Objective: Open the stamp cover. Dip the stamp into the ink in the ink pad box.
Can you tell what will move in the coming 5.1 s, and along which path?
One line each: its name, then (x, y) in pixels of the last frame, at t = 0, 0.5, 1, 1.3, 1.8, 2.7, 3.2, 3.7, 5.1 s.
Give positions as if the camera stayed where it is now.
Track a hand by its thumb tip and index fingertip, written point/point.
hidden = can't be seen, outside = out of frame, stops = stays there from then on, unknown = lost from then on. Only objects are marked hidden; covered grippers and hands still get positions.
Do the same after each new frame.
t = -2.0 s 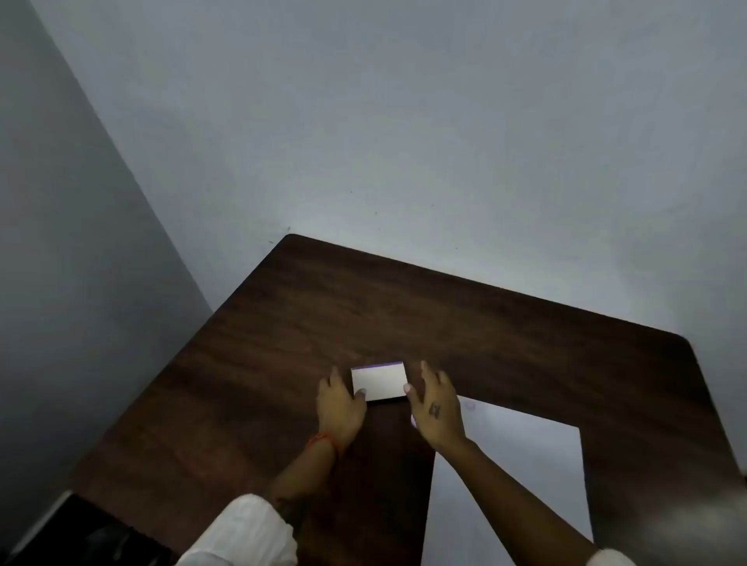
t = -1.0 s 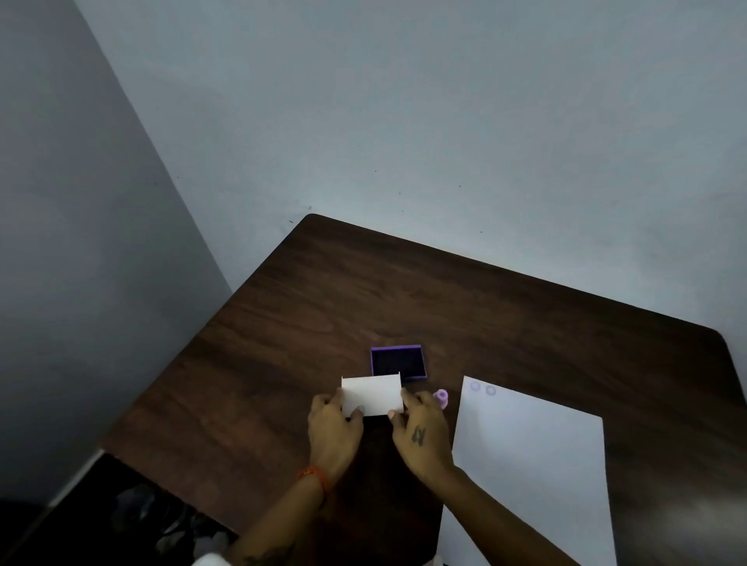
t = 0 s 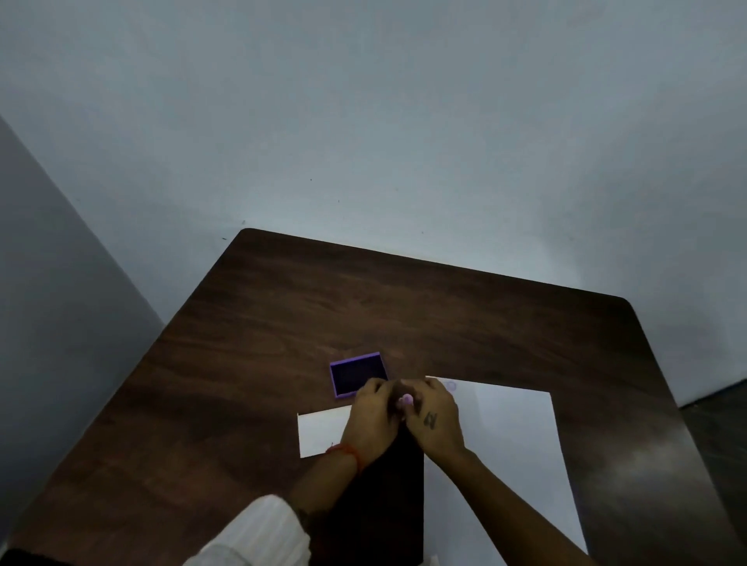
small pink stamp: (406, 400) (411, 403) (417, 396) (420, 396) (435, 384) (421, 367) (347, 378) stops
round pink stamp cap: (404, 404) (401, 405) (409, 398) (412, 398) (402, 408) (402, 420) stops
left hand: (402, 402)/(402, 384) (410, 410)/(407, 394) (418, 409)/(410, 392) (421, 409)/(416, 391) (409, 418)/(404, 398) (352, 393)/(331, 352) stops
right hand: (401, 395)/(404, 386) (408, 401)/(406, 396) (416, 392)/(415, 387) (416, 391)/(412, 387) (439, 392)/(432, 383) (426, 372)/(415, 359) (353, 376)/(340, 369) stops

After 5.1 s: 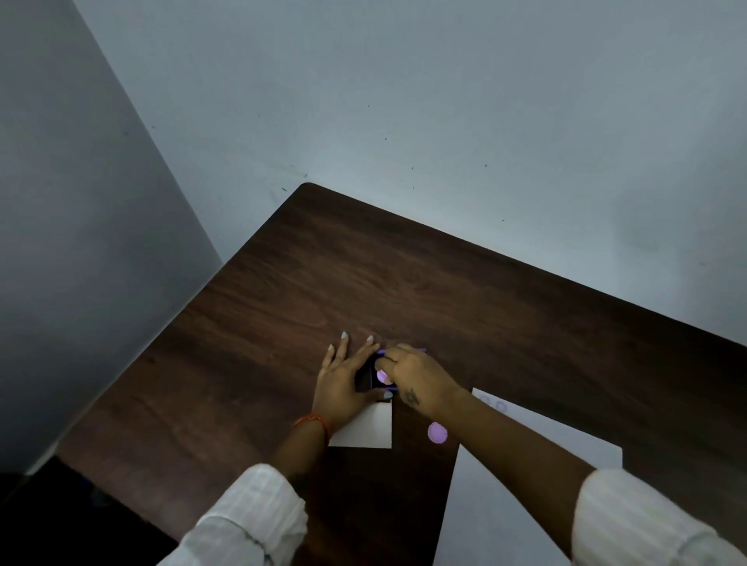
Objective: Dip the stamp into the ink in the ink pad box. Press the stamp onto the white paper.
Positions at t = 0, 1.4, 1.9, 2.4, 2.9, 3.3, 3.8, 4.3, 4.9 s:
small pink stamp: (384, 375) (412, 364) (410, 363) (413, 372) (415, 369) (517, 388) (570, 421) (525, 414) (514, 414)
left hand: (392, 388)/(378, 337) (393, 390)/(378, 337) (393, 389)/(378, 337) (393, 390)/(378, 336) (392, 390)/(379, 337) (407, 379)/(382, 326) (491, 434)/(488, 370) (482, 438)/(483, 379) (483, 438)/(482, 378)
right hand: (389, 373)/(376, 356) (411, 358)/(408, 352) (410, 358)/(406, 354) (412, 363)/(410, 362) (414, 365)/(411, 364) (518, 394)/(509, 384) (568, 422)/(557, 413) (518, 413)/(521, 401) (508, 413)/(515, 397)

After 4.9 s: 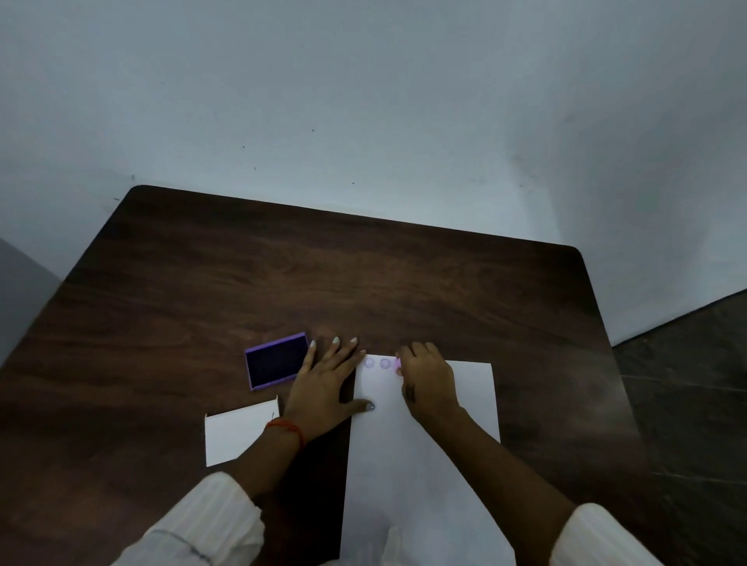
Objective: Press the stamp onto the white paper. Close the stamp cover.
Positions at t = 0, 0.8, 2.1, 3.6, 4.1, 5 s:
small pink stamp: (399, 365) (399, 365) (397, 399) (349, 406) (342, 407) (327, 392)
left hand: (374, 398)/(364, 342) (374, 398)/(364, 342) (338, 410)/(335, 389) (341, 418)/(335, 401) (340, 413)/(332, 396) (312, 415)/(298, 381)
right hand: (393, 367)/(398, 350) (394, 364)/(397, 348) (396, 399)/(390, 391) (336, 409)/(340, 391) (339, 395)/(341, 392) (326, 384)/(321, 395)

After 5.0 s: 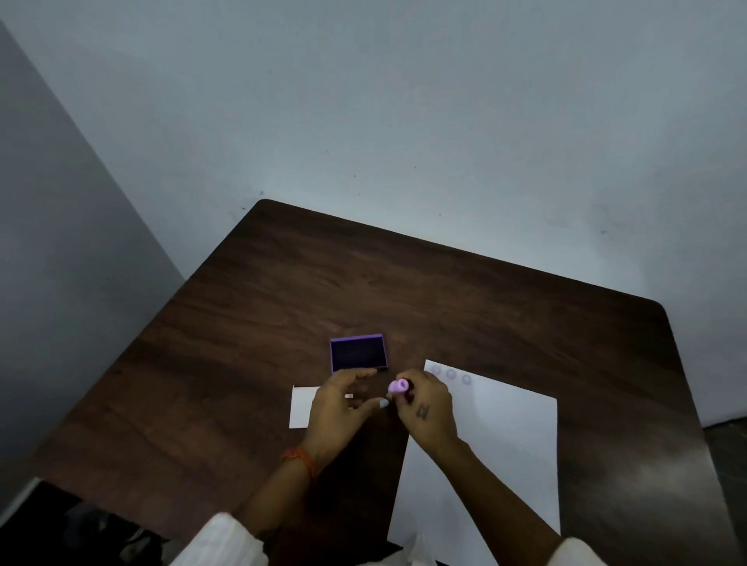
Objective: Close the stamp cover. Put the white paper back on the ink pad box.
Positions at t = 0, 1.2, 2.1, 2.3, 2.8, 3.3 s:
small white paper card: (310, 407) (328, 397) (361, 369) stops
left hand: (386, 399)/(378, 367) (315, 407)/(293, 384) (351, 379)/(334, 358) (351, 382)/(336, 360) (344, 381)/(333, 360) (335, 371)/(330, 361)
right hand: (398, 378)/(392, 388) (337, 408)/(353, 375) (369, 372)/(387, 349) (372, 374)/(390, 350) (373, 375)/(387, 352) (378, 364)/(387, 352)

